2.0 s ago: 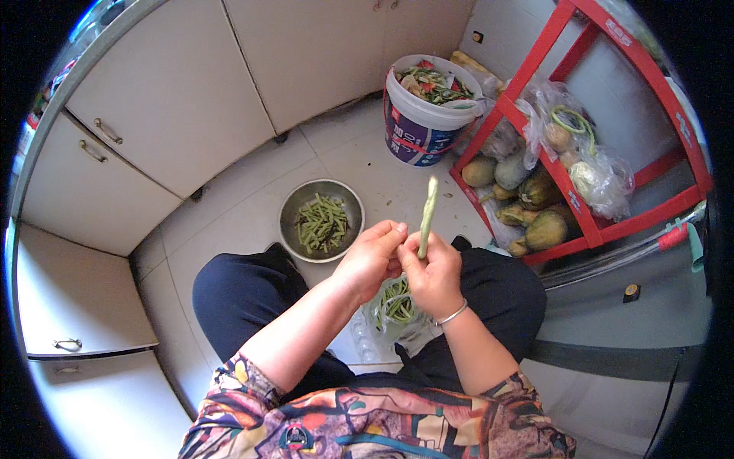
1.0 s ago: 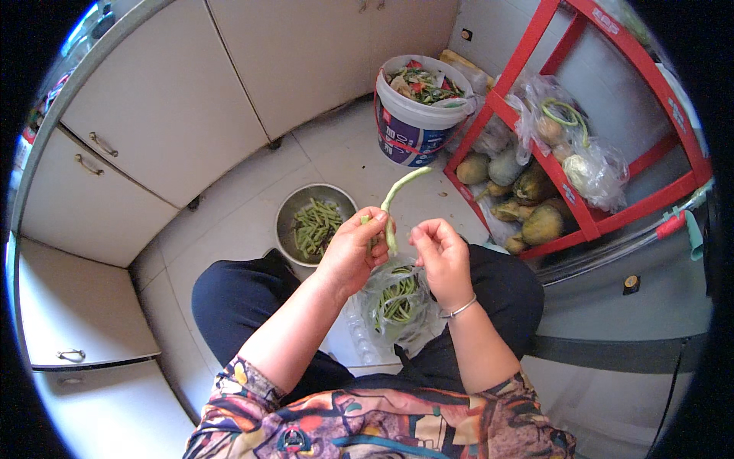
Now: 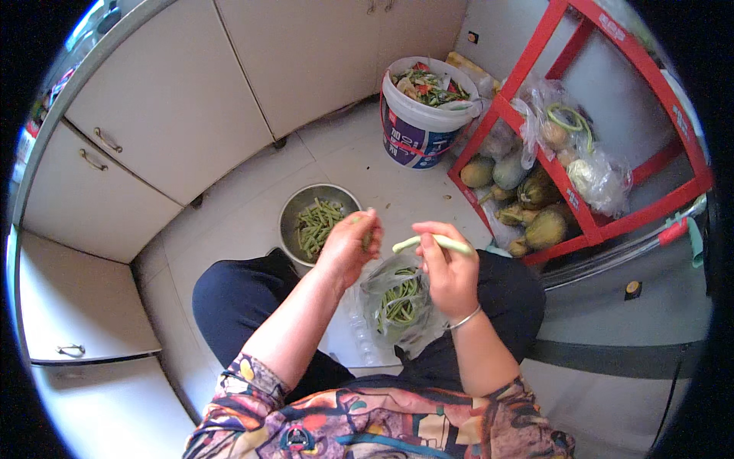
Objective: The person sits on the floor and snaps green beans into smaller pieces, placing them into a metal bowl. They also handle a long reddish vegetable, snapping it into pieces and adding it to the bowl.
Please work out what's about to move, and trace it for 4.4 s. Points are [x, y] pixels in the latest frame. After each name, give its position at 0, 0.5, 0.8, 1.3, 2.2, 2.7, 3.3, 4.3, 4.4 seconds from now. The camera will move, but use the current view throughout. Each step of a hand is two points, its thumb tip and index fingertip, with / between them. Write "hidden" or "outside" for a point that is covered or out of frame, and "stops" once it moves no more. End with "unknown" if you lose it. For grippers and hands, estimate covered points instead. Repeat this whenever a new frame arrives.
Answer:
pale green bean: [434, 240] [422, 242] [404, 240] [387, 237] [383, 237] [382, 247] [392, 273] hidden hidden
left hand: [372, 210]/[375, 224] [418, 254]/[408, 259] [410, 239]/[407, 254] [408, 247]/[402, 242] [390, 238]/[389, 240] [396, 259]/[391, 254] [395, 284]/[392, 271] [386, 292]/[388, 288] [386, 292]/[388, 288]
right hand: [425, 240]/[422, 231] [434, 227]/[434, 231] [433, 224]/[429, 233] [410, 236]/[412, 244] [400, 261]/[402, 256] [453, 230]/[449, 223] [410, 274]/[409, 269] [401, 287]/[399, 285] [402, 284]/[399, 283]

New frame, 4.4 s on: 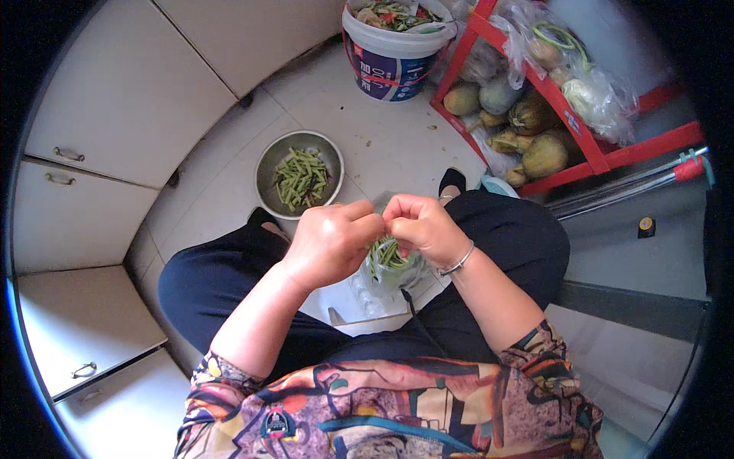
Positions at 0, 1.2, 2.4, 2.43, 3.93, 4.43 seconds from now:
clear plastic bag of long beans: [390, 259] [390, 259] [390, 259] [382, 228] [358, 209] [360, 224]
left hand: [370, 238]/[371, 232] [296, 173]/[302, 175] [384, 238]/[389, 226] [385, 243]/[391, 230] [347, 203]/[346, 209] [351, 208]/[346, 207]
right hand: [388, 226]/[385, 225] [412, 203]/[407, 213] [407, 204]/[408, 212] [405, 215]/[408, 220] [386, 254]/[388, 245] [381, 240]/[387, 233]

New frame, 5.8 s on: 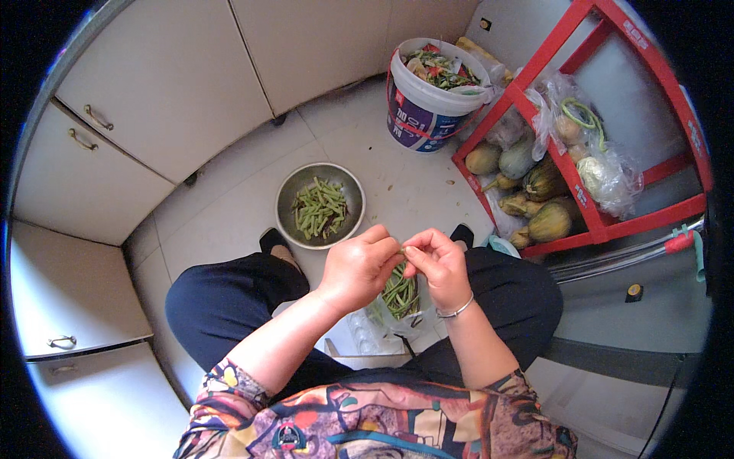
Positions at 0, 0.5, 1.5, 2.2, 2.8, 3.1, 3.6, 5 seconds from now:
short green bean: [403, 251] [340, 209] [415, 238] [398, 233] [390, 245] hidden hidden [392, 241]
left hand: [396, 260]/[391, 256] [318, 181]/[333, 186] [407, 254]/[395, 247] [392, 230]/[389, 231] [386, 246]/[387, 242] [386, 261]/[384, 256] [390, 264]/[389, 260] [381, 222]/[384, 231]
right hand: [409, 249]/[408, 249] [434, 180]/[429, 185] [423, 225]/[416, 231] [401, 236]/[395, 225] [406, 251]/[405, 245] [403, 261]/[406, 256] [405, 258]/[404, 263] [405, 240]/[399, 244]

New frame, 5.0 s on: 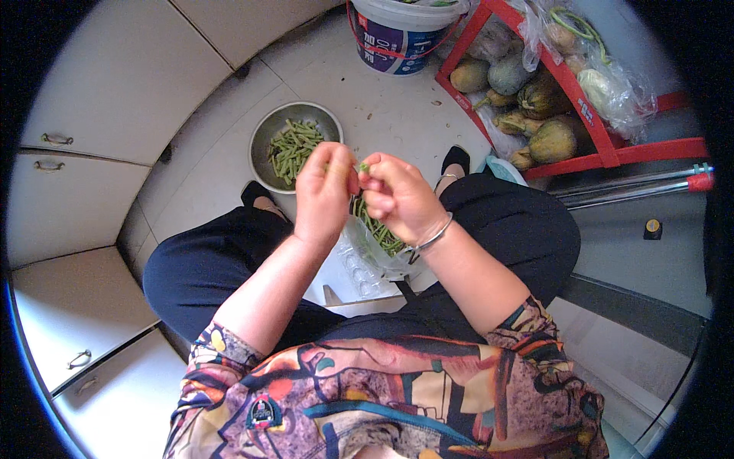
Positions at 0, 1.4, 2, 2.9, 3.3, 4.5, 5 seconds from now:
long pale green bean: hidden hidden hidden [384, 230] [433, 217] [583, 2] [590, 29]
thin curved green bean: hidden hidden hidden [377, 189] [349, 187] [372, 195] [367, 194]
clear plastic bag of long beans: [382, 232] [376, 213] [374, 214] [386, 218] stops
left hand: [343, 149]/[349, 159] [355, 228]/[346, 213] [343, 215]/[336, 197] [369, 223]/[367, 216] [356, 207]/[357, 214] [378, 218]/[380, 224] [377, 218]/[380, 226]
right hand: [374, 166]/[368, 171] [385, 230]/[387, 223] [385, 227]/[387, 225] [386, 237]/[394, 241] [450, 190]/[442, 199] [636, 56]/[621, 48] [635, 50]/[628, 51]

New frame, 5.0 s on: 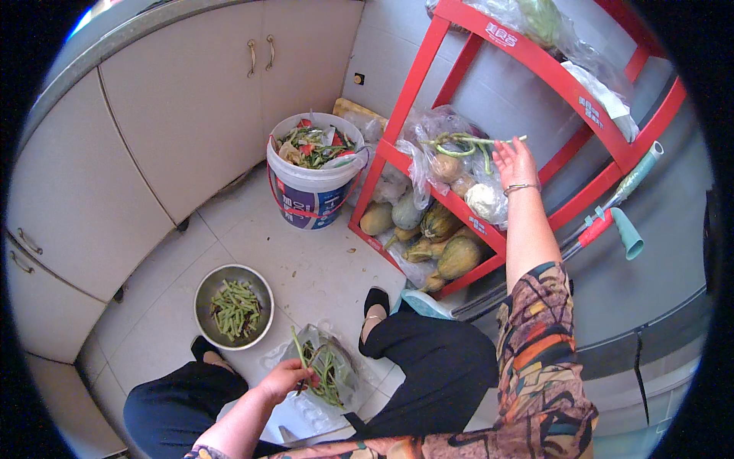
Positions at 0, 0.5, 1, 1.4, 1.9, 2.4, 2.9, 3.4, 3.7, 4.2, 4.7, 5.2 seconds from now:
thin curved green bean: [300, 350] [302, 354] [334, 331] [339, 340] hidden hidden hidden hidden hidden hidden hidden hidden
clear plastic bag of long beans: [323, 367] [323, 367] [323, 367] [319, 362] [311, 366] [304, 356] [314, 364] [301, 360] stops
left hand: [313, 368]/[317, 374] [314, 360]/[321, 362] [329, 364]/[332, 356] [288, 375]/[290, 365] [286, 349]/[284, 359] [278, 341]/[280, 355] [281, 339]/[280, 354] [287, 337]/[289, 350] stops
right hand: [514, 141]/[509, 145] [366, 302]/[363, 300] [328, 336]/[322, 340] [334, 341]/[333, 349] [300, 347]/[301, 352] [285, 387]/[297, 386] [341, 352]/[342, 352] [328, 357]/[332, 366] [322, 372]/[328, 369] [317, 359]/[317, 360] [328, 352]/[329, 343] [328, 365]/[328, 362]

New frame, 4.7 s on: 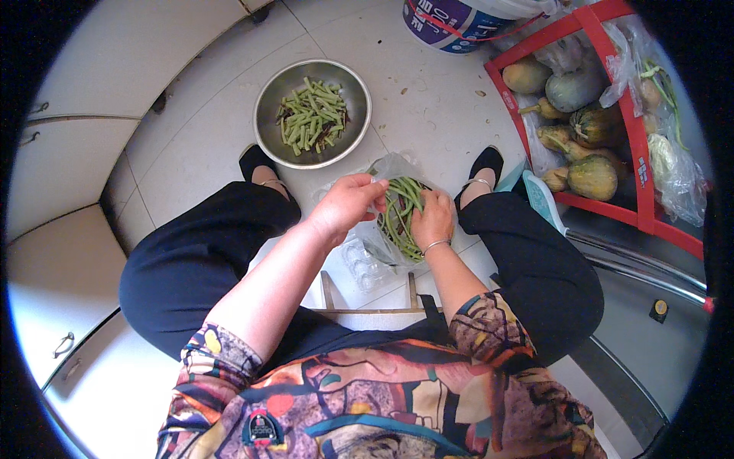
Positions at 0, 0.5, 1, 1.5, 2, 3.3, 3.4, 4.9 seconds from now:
long green bean with brown spot: hidden hidden hidden hidden hidden [423, 205] [425, 203] [471, 173]
clear plastic bag of long beans: [398, 213] [398, 214] [402, 216] [400, 214] [404, 212] [410, 237] stops
left hand: [385, 181]/[383, 199] [387, 183]/[383, 199] [392, 187]/[387, 202] [393, 189]/[390, 204] [394, 189]/[392, 202] [392, 226]/[389, 206] [395, 225]/[391, 205] [255, 154]/[273, 225]
right hand: [419, 208]/[423, 197] [411, 222]/[411, 217] [412, 225]/[411, 222] [401, 231]/[405, 232] [400, 231]/[405, 233] [433, 220]/[435, 219] [435, 218]/[437, 218] [508, 180]/[494, 180]

